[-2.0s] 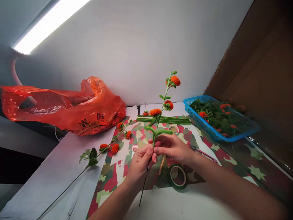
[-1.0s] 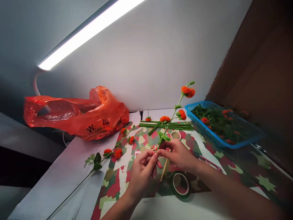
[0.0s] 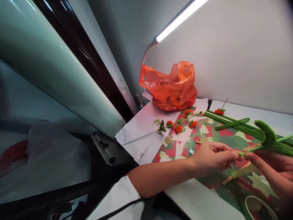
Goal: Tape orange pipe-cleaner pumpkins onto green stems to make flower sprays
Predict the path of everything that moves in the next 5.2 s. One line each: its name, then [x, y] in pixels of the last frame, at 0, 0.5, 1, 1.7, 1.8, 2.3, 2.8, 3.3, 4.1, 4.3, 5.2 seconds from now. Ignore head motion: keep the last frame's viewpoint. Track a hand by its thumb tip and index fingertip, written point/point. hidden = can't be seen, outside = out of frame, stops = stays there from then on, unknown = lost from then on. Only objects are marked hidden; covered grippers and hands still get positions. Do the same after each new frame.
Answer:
orange pumpkin flower spray with green stem: [272, 142] [271, 135] [262, 133] [267, 131] [273, 130] [271, 127] [260, 129] [261, 129] [264, 126] [262, 126] [233, 130]
left hand: [241, 156]/[240, 160] [244, 158]/[236, 156] [244, 156]/[240, 162] [243, 158]/[237, 160] [243, 156]/[240, 161] [247, 158]/[241, 162] [242, 154]/[239, 162] [246, 161]/[236, 163] [244, 158]/[236, 163] [238, 153]/[236, 163] [237, 145]/[230, 145]

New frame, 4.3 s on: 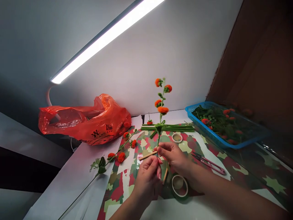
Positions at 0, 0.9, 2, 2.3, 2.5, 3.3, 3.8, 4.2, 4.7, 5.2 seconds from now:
orange pumpkin flower spray with green stem: [159, 130] [151, 139] [149, 143] [146, 144] [146, 144] [149, 135] [161, 111] [157, 114] [155, 117] [161, 119]
left hand: [156, 156]/[160, 164] [155, 149]/[156, 151] [146, 147]/[154, 150] [149, 149]/[153, 148] [150, 150]/[152, 150] [156, 145]/[155, 145] [164, 116]/[166, 115] [159, 118]/[162, 117] [161, 124]/[163, 123] [165, 126]/[163, 125]
right hand: [158, 148]/[157, 150] [155, 156]/[158, 165] [153, 164]/[156, 171] [154, 164]/[156, 172] [152, 164]/[153, 170] [155, 153]/[157, 159] [164, 124]/[164, 131] [161, 127]/[163, 134] [163, 132]/[162, 134] [160, 132]/[160, 138]

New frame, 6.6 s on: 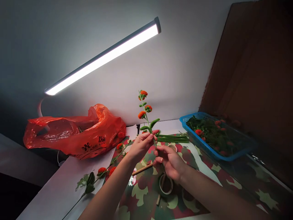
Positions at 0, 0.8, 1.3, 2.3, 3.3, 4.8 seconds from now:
left hand: [154, 136]/[156, 139] [154, 134]/[157, 133] [155, 135]/[159, 137] [155, 138]/[158, 137] [154, 133]/[158, 133] [153, 134]/[152, 131]
right hand: [157, 145]/[158, 150] [158, 146]/[156, 149] [154, 147]/[156, 153] [154, 147]/[157, 153] [154, 149]/[151, 155] [154, 147]/[154, 151]

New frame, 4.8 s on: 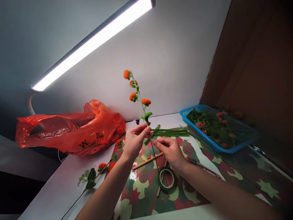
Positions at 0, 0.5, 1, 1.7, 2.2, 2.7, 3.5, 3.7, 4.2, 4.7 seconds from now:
orange pumpkin flower spray with green stem: [146, 120] [148, 121] [147, 119] [150, 118] [154, 117] [154, 117] [147, 117] [142, 113] [143, 113] [142, 111]
green floral tape roll: [167, 180] [167, 180] [167, 180] [167, 180] [167, 180] [167, 180] [167, 180] [167, 180] [167, 180] [167, 173]
left hand: [152, 128]/[151, 126] [151, 129]/[152, 127] [157, 133]/[155, 124] [156, 133]/[154, 125] [157, 135]/[155, 127] [157, 137]/[157, 129] [157, 135]/[156, 124] [153, 133]/[152, 123] [152, 129]/[153, 125] [148, 125]/[150, 122]
right hand: [153, 141]/[153, 146] [151, 146]/[152, 149] [153, 142]/[155, 148] [151, 144]/[150, 147] [152, 143]/[150, 147] [152, 144]/[149, 146] [152, 145]/[155, 150] [152, 146]/[152, 150] [154, 141]/[154, 145] [154, 147]/[158, 152]

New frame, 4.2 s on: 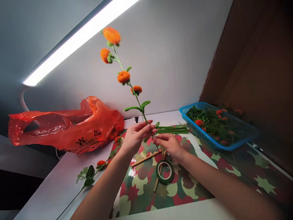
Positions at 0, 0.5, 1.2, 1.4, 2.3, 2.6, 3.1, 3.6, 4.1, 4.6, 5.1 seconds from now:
orange pumpkin flower spray with green stem: [142, 110] [141, 107] [139, 107] [141, 108] [139, 109] [140, 110] [144, 109] [138, 109] [134, 109] [136, 106] [133, 106]
green floral tape roll: [165, 172] [166, 170] [175, 162] [175, 164] [170, 167] [166, 162] stops
left hand: [151, 126]/[152, 122] [147, 122]/[149, 119] [146, 122]/[149, 118] [147, 122]/[149, 118] [146, 126]/[148, 120] [152, 125]/[152, 118] [149, 126]/[150, 122] [147, 124]/[148, 117] [151, 124]/[148, 115] [149, 124]/[147, 120] [146, 122]/[144, 117]
right hand: [153, 139]/[154, 142] [153, 144]/[158, 150] [151, 142]/[158, 146] [151, 143]/[151, 142] [154, 142]/[154, 153] [153, 138]/[153, 143] [153, 143]/[150, 149] [154, 140]/[153, 143] [154, 138]/[156, 140] [154, 139]/[156, 140] [154, 137]/[153, 140]

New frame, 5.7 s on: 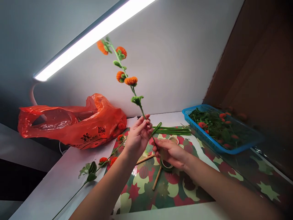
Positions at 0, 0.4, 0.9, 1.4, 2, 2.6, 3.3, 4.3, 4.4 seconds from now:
orange pumpkin flower spray with green stem: [139, 103] [137, 107] [143, 108] [142, 103] [153, 97] [153, 97] [143, 98] [148, 97] [145, 99]
left hand: [148, 121]/[148, 116] [142, 118]/[148, 119] [155, 125]/[152, 123] [154, 124]/[156, 123] [161, 129]/[159, 123] [159, 128]/[160, 126] [159, 129]/[160, 123] [158, 127]/[158, 127] [157, 127]/[158, 126]
right hand: [156, 139]/[154, 144] [154, 142]/[153, 148] [157, 140]/[156, 143] [158, 137]/[155, 142] [160, 136]/[159, 140] [159, 139]/[155, 143] [157, 137]/[156, 140] stops

